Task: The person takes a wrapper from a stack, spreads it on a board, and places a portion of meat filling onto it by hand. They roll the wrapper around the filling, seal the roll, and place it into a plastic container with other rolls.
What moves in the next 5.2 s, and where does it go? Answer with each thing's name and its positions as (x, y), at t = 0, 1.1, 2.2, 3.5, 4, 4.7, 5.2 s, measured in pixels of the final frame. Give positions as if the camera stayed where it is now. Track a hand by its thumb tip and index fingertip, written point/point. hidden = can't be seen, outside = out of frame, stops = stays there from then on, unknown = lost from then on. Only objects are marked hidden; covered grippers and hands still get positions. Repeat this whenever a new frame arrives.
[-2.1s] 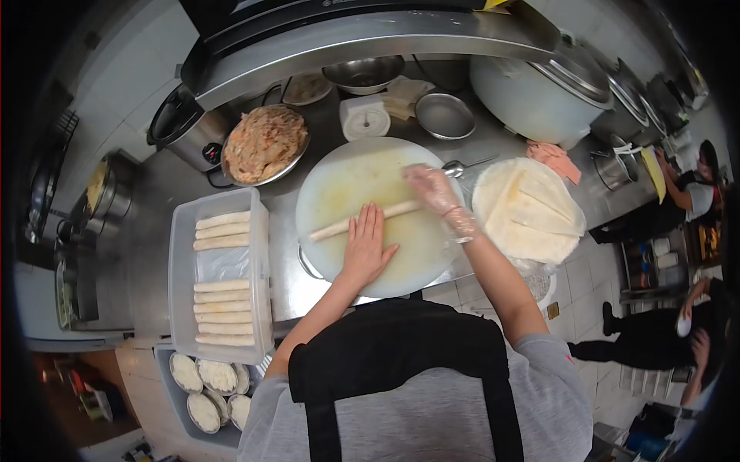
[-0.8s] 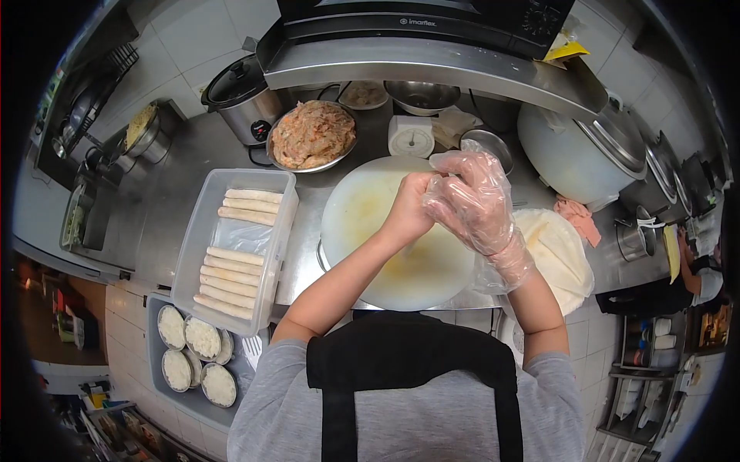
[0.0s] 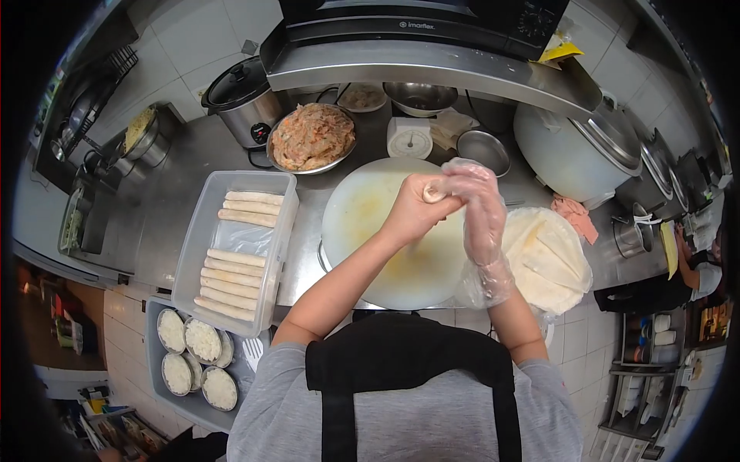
wrapped spring roll: (425, 206) (419, 205) (413, 216) (420, 216) (420, 216) (411, 241) (396, 221)
left hand: (454, 203)/(452, 205) (455, 199)/(439, 205) (449, 211)/(450, 211) (445, 212)/(447, 202) (452, 219)/(452, 214) (449, 213)/(459, 198) (424, 214)/(411, 218)
right hand: (458, 206)/(446, 184) (453, 222)/(454, 201) (429, 219)/(433, 194) (432, 232)/(428, 210) (452, 221)/(438, 202) (411, 250)/(397, 246) (408, 235)/(406, 206)

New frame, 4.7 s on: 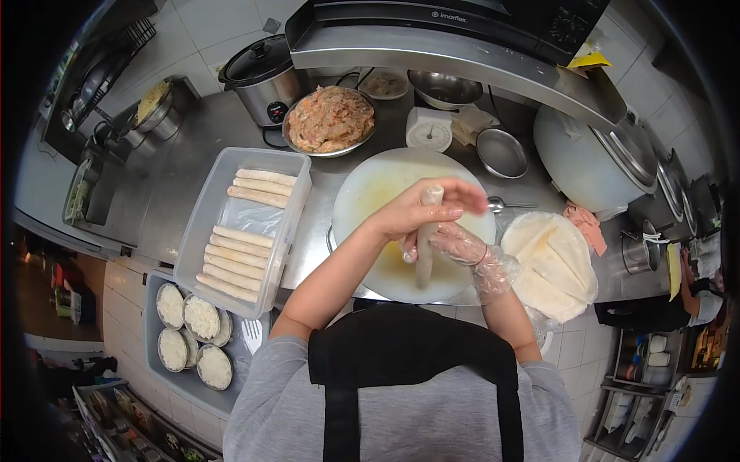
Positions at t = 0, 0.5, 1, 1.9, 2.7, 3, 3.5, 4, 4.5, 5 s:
wrapped spring roll: (428, 234) (415, 212) (386, 219) (231, 214) (248, 226) stops
thin round wrapper: (550, 263) (550, 263) (550, 263) (550, 263) (550, 263) (550, 263) (558, 266) (544, 263) (504, 191) (423, 239)
left hand: (469, 210)/(480, 195) (442, 208)/(429, 211) (414, 206)/(416, 205) (137, 307)/(138, 281) (189, 251)/(191, 218) (323, 213)/(331, 183) (526, 268)/(530, 261) (508, 262)/(509, 263) (467, 200)/(435, 162) (366, 219)/(359, 196)
right hand: (425, 244)/(411, 238) (426, 228)/(427, 198) (409, 231)/(402, 207) (236, 223)/(234, 215) (313, 143)/(327, 159) (535, 218)/(548, 197) (582, 251)/(581, 250) (558, 249)/(563, 230) (532, 189)/(526, 151) (466, 193)/(466, 182)

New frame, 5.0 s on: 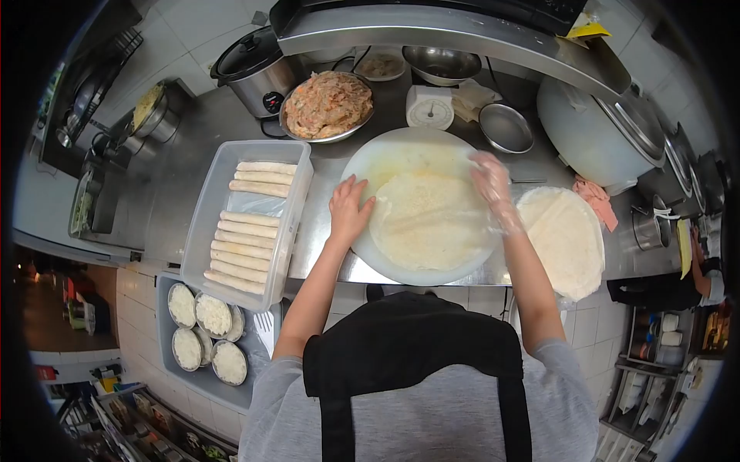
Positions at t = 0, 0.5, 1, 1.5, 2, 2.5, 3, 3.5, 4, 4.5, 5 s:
thin round wrapper: (430, 219) (426, 219) (441, 221) (419, 185) (422, 197) (426, 203) (430, 208) (424, 207) (413, 203) stops
left hand: (371, 202)/(362, 180) (380, 201)/(367, 183) (416, 201)/(414, 191) (377, 180)/(377, 164) (384, 243)/(385, 233) (377, 239)/(376, 230) (386, 232)/(375, 230) (389, 179)/(383, 178) (402, 221)/(392, 190) (390, 243)/(381, 212) unknown
right hand: (472, 170)/(471, 159) (424, 139)/(424, 123) (438, 190)/(425, 162) (464, 187)/(467, 190) (461, 175)/(464, 171) (473, 201)/(472, 190) (487, 209)/(494, 195) (464, 175)/(467, 172) (401, 202)/(400, 173) (331, 112)/(341, 75) (343, 110)/(338, 90)

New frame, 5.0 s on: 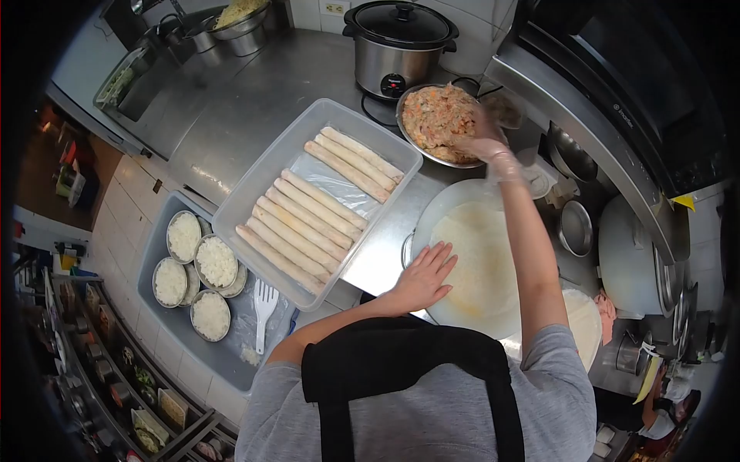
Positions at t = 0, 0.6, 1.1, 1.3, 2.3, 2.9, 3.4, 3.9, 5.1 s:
portion of meat filling: hidden (468, 141) (516, 115) (565, 144) (568, 156) (568, 156) (568, 156) (569, 157) (476, 268)
right hand: (463, 138)/(467, 115) (462, 137)/(467, 118) (534, 100)/(520, 92) (608, 127)/(585, 108) (624, 148)/(612, 132) (492, 144)/(491, 136) (489, 137)/(490, 133) (569, 125)/(576, 115) (469, 273)/(476, 261)

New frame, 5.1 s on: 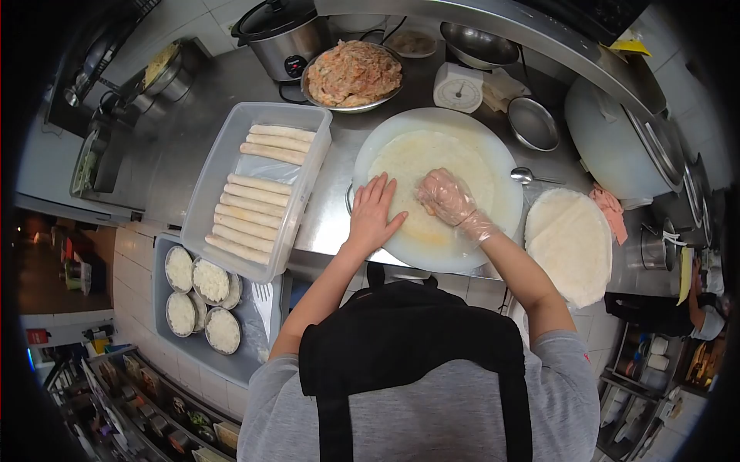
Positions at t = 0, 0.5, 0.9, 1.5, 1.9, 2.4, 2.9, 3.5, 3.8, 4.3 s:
portion of meat filling: (429, 196) (425, 193) (420, 190) (416, 185) (405, 187) (403, 184) (395, 183) stops
right hand: (420, 203)/(425, 189) (425, 207)/(427, 183) (415, 204)/(412, 178) (415, 202)/(418, 175) (411, 222)/(402, 183) (406, 200)/(411, 177) (396, 217)/(392, 172) (393, 188)/(398, 163) (393, 187)/(397, 169) (395, 190)/(399, 176)

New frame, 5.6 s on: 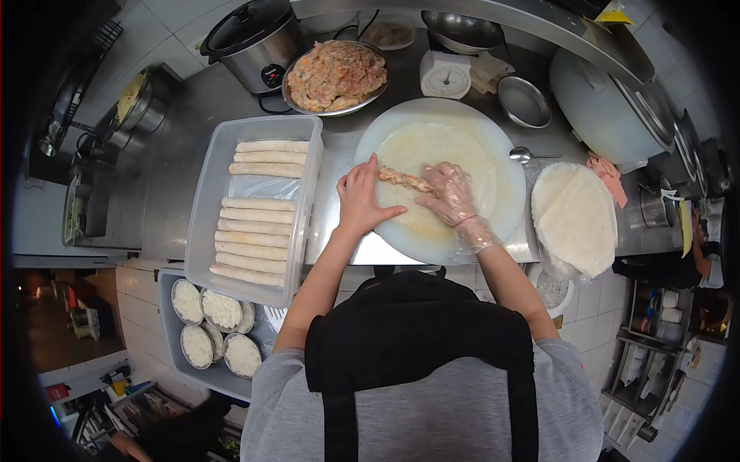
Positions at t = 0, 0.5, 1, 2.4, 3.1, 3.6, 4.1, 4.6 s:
portion of meat filling: (409, 181) (409, 180) (417, 182) (420, 184) (422, 183) (428, 185) (428, 185) (436, 187)
right hand: (422, 196)/(423, 180) (413, 192)/(414, 170) (435, 190)/(435, 177) (457, 194)/(456, 173) (458, 198)/(463, 176) (461, 203)/(466, 184) (459, 199)/(459, 185) (477, 205)/(480, 184)

